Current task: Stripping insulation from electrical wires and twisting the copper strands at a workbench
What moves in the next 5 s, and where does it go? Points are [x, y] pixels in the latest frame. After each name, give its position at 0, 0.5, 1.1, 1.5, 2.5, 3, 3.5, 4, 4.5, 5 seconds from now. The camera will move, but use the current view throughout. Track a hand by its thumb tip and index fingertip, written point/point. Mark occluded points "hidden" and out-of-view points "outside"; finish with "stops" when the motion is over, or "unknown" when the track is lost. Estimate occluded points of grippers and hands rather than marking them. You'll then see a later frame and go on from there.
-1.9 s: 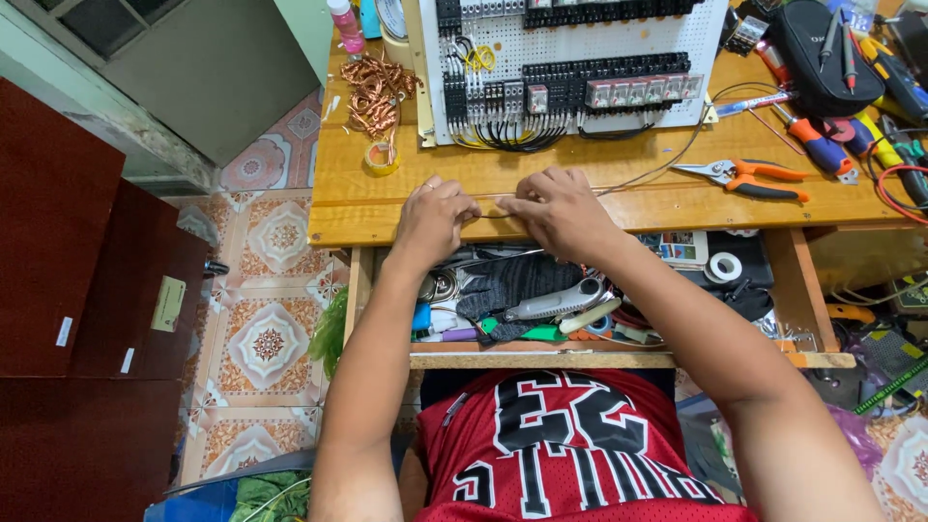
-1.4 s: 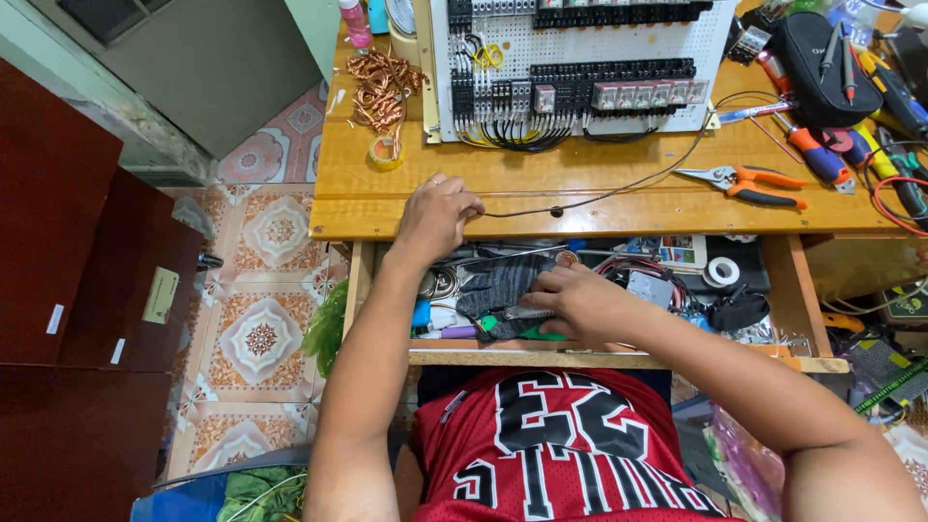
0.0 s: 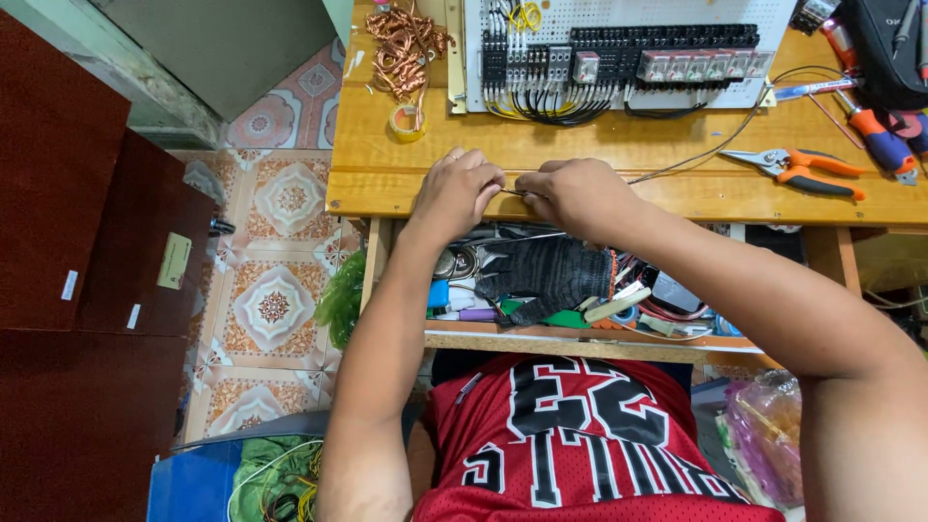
silver utility knife: [528, 194] hidden hidden hidden hidden hidden hidden [627, 213] [634, 211] [580, 205]

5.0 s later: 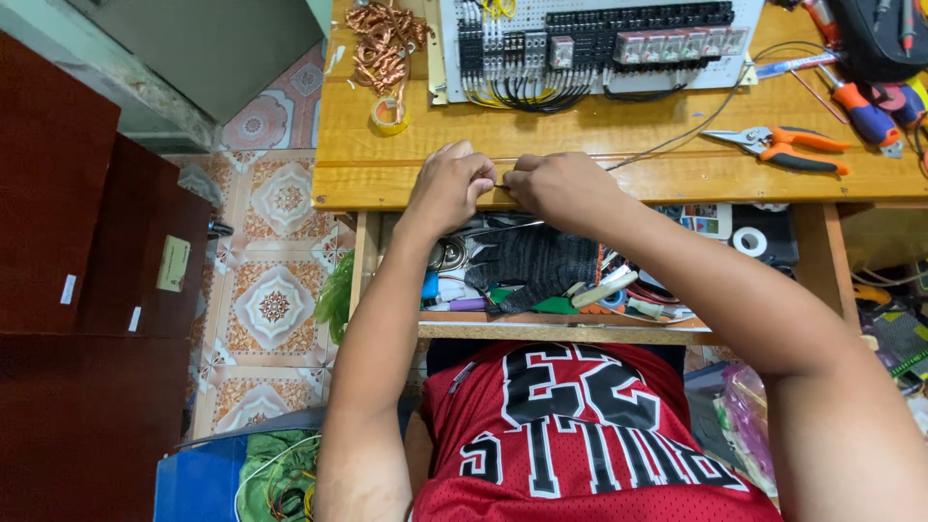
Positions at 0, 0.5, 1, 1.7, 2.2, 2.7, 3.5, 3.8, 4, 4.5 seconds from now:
silver utility knife: [565, 191] [513, 187] [512, 190] hidden hidden hidden hidden hidden hidden hidden

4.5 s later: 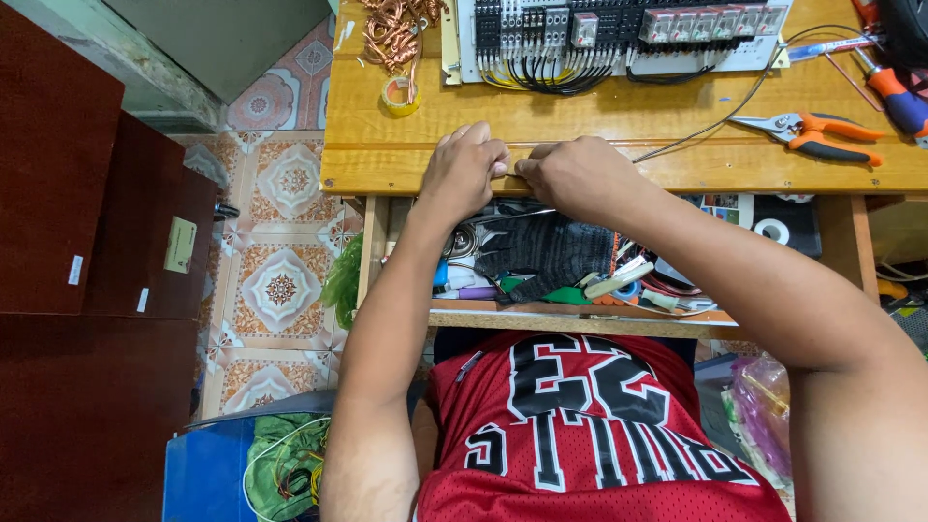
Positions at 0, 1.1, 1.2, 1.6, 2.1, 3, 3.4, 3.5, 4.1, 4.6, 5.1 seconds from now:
thin dark insulated wire: [668, 146] [673, 143] [673, 144] [674, 143] [685, 141] [734, 194] [762, 228] [763, 229] [833, 188] [864, 172] [790, 197]
silver utility knife: hidden hidden hidden hidden [562, 177] [592, 271] stops
left hand: [504, 167]/[497, 170] [505, 167]/[496, 171] [505, 167]/[497, 171] [506, 167]/[497, 170] [502, 164]/[494, 167] [566, 174]/[556, 176] [564, 169]/[562, 162] [563, 166]/[563, 162] [605, 197]/[592, 201] [570, 216]/[575, 224] [519, 141]/[522, 141]
right hand: [533, 184]/[541, 183] [547, 185]/[550, 182] [547, 186]/[551, 183] [555, 186]/[556, 183] [567, 184]/[563, 178] [559, 173]/[548, 174] [577, 153]/[572, 148] [580, 146]/[576, 142] [690, 78]/[681, 93] [728, 60]/[715, 73] [602, 151]/[610, 135]

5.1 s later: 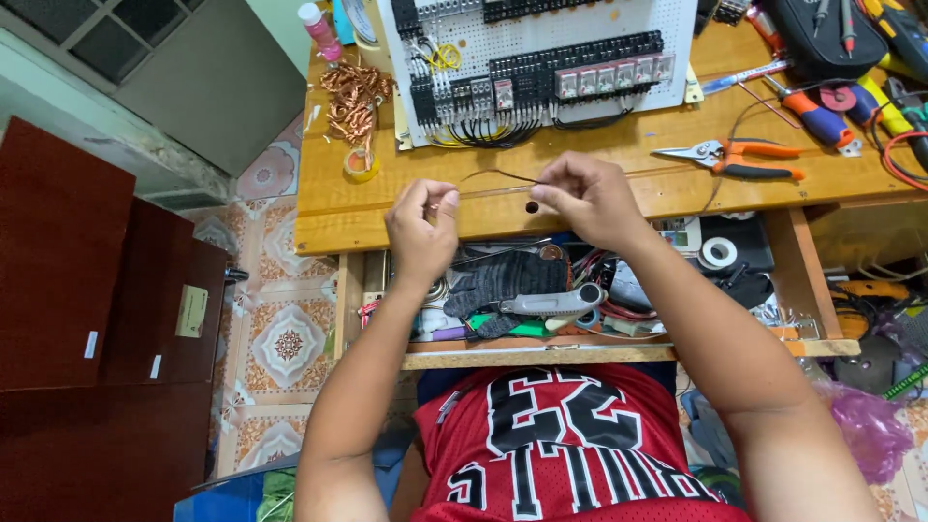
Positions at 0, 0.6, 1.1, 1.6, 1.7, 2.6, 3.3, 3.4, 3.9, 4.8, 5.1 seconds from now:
thin dark insulated wire: [696, 216] [707, 205] [698, 208] [656, 133] [654, 131] [611, 142] [601, 143] [601, 145] [607, 162] [588, 182] [590, 182]
silver utility knife: [555, 303] [555, 303] [555, 303] [555, 303] [555, 303] [555, 303] [555, 303] [555, 303] [555, 303] [555, 303] [521, 303]
left hand: [451, 192]/[454, 192] [487, 199]/[496, 175] [460, 189]/[477, 178] [440, 187]/[450, 187] [446, 191]/[455, 195] [464, 193]/[459, 199] [468, 203]/[462, 206] [467, 205]/[462, 207] [461, 208]/[458, 208] stops
right hand: [529, 191]/[534, 177] [524, 187]/[525, 188] [526, 191]/[527, 188] [555, 179]/[562, 176] [556, 182]/[561, 180] [490, 200]/[490, 197] [486, 203]/[487, 199] [488, 203]/[490, 200] [494, 208]/[489, 212] [488, 247]/[488, 240] [519, 320]/[493, 287]

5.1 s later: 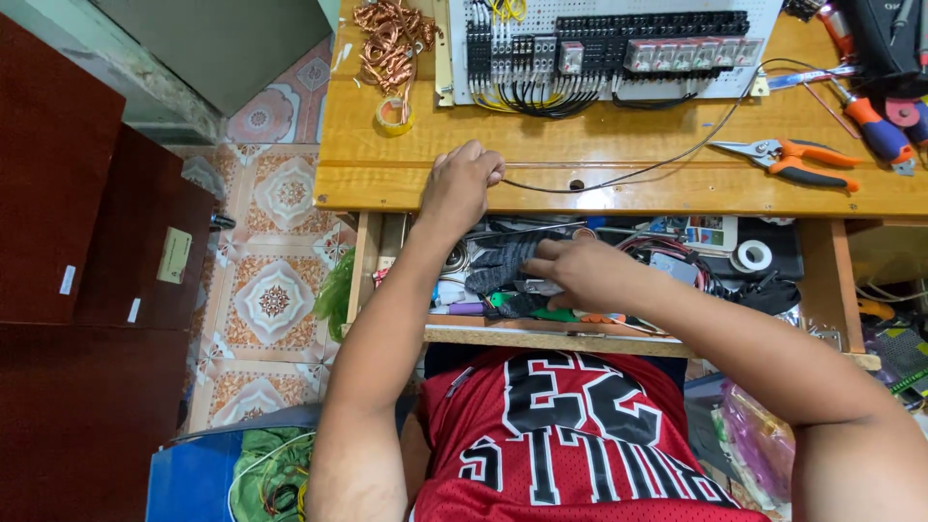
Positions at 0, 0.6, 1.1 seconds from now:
thin dark insulated wire: [645, 170] [664, 165] [658, 160]
silver utility knife: [548, 287] [555, 205] [532, 193]
right hand: [551, 305]/[527, 267] [558, 223]/[538, 201] [527, 202]/[526, 188]

